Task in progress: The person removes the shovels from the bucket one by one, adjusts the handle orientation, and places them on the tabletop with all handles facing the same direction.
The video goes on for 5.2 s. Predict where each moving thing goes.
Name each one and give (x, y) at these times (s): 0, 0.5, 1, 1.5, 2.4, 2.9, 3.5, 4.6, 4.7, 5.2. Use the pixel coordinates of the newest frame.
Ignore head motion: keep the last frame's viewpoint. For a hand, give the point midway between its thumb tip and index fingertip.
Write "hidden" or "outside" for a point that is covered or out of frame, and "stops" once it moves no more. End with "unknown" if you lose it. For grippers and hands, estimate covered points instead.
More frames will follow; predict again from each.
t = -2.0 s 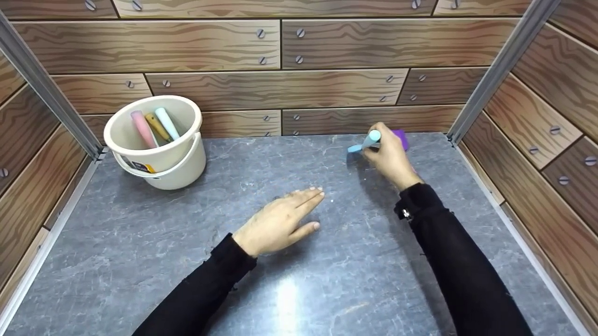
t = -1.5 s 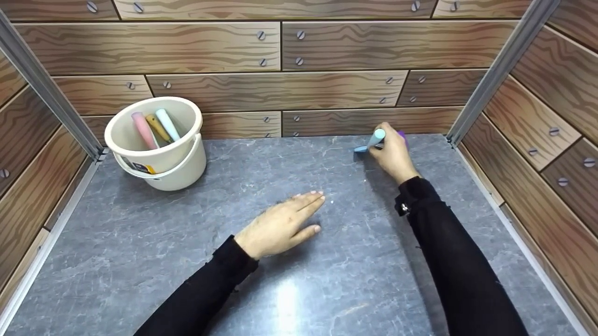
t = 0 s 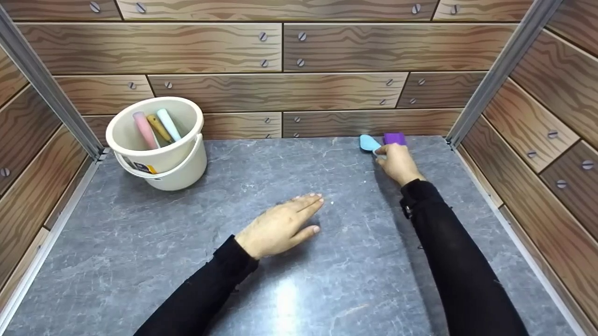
left hand: (330, 217) (328, 217) (321, 210) (308, 197) (280, 176) (267, 169) (248, 154) (201, 127) (196, 126) (177, 127)
right hand: (382, 161) (379, 168) (373, 155) (362, 151) (334, 161) (326, 168) (319, 174) (310, 183) (310, 184) (303, 191)

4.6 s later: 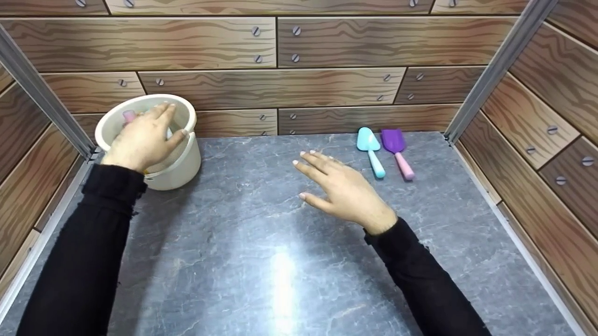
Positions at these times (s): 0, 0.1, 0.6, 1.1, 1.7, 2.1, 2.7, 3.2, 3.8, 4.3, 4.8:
purple shovel with pink handle: (129, 117) (129, 117) hidden hidden (147, 139) (148, 137) (145, 133) (144, 124) (148, 104) (162, 89) (178, 87)
left hand: (193, 126) (188, 124) (169, 125) (157, 127) (160, 141) (160, 141) (153, 128) (147, 110) (154, 96) (167, 84) (180, 87)
right hand: (306, 182) (305, 183) (299, 190) stops

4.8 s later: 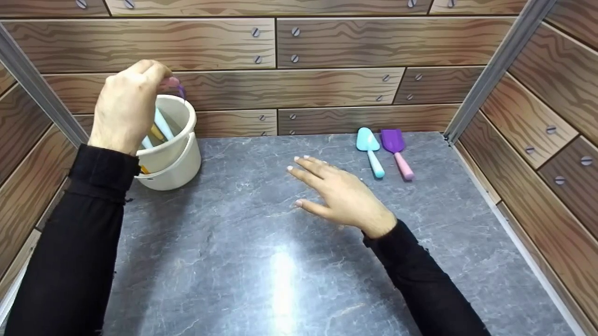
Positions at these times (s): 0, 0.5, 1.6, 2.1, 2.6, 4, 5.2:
purple shovel with pink handle: (176, 86) (197, 88) (240, 115) (256, 129) (271, 140) (306, 177) (307, 171)
left hand: (180, 88) (205, 100) (242, 130) (257, 147) (273, 161) (301, 198) (303, 189)
right hand: (302, 189) (305, 186) (310, 181) (310, 181) (312, 178) (307, 187) (322, 174)

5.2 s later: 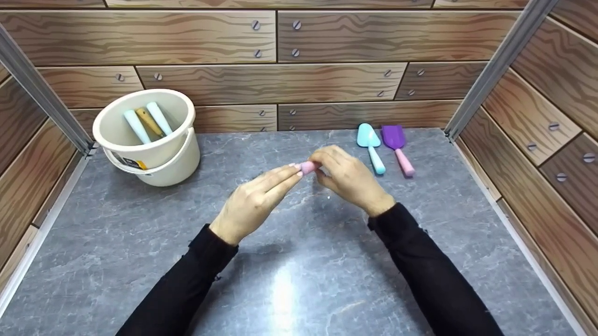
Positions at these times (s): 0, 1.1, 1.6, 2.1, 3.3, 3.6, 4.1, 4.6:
purple shovel with pink handle: (308, 167) (336, 143) (339, 144) (341, 145) (335, 148) stops
left hand: (304, 185) (316, 201) (320, 207) (319, 209) (317, 209) (316, 209) (315, 209) (303, 196)
right hand: (323, 171) (343, 147) (346, 146) (346, 146) (344, 171) (340, 171) (336, 166) (329, 156)

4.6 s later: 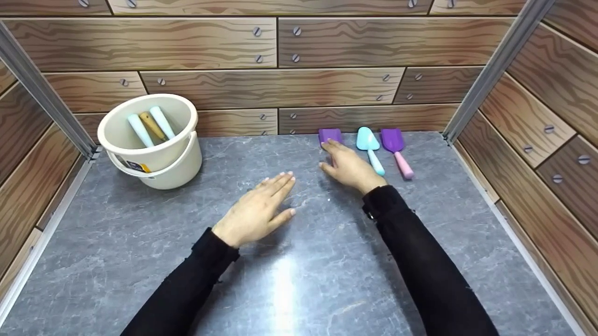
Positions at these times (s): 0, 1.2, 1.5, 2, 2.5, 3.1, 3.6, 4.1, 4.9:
cream plastic bucket: (150, 142) (150, 142) (150, 142) (150, 142) (150, 142) (153, 142) (166, 151) stops
left hand: (303, 198) (276, 176) (265, 169) (242, 155) (207, 143) (191, 149) (210, 154) (215, 154) (204, 147)
right hand: (329, 159) (311, 170) (307, 173) (302, 179) (299, 182) (297, 184) (298, 184) (294, 187) (291, 191)

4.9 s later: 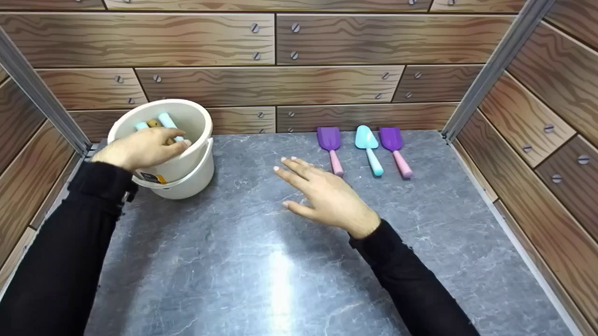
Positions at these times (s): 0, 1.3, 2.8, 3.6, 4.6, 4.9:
light blue toy shovel: hidden hidden (162, 134) (149, 133) (152, 110) (153, 104)
left hand: (201, 146) (188, 170) (182, 145) (166, 124) (157, 99) (156, 93)

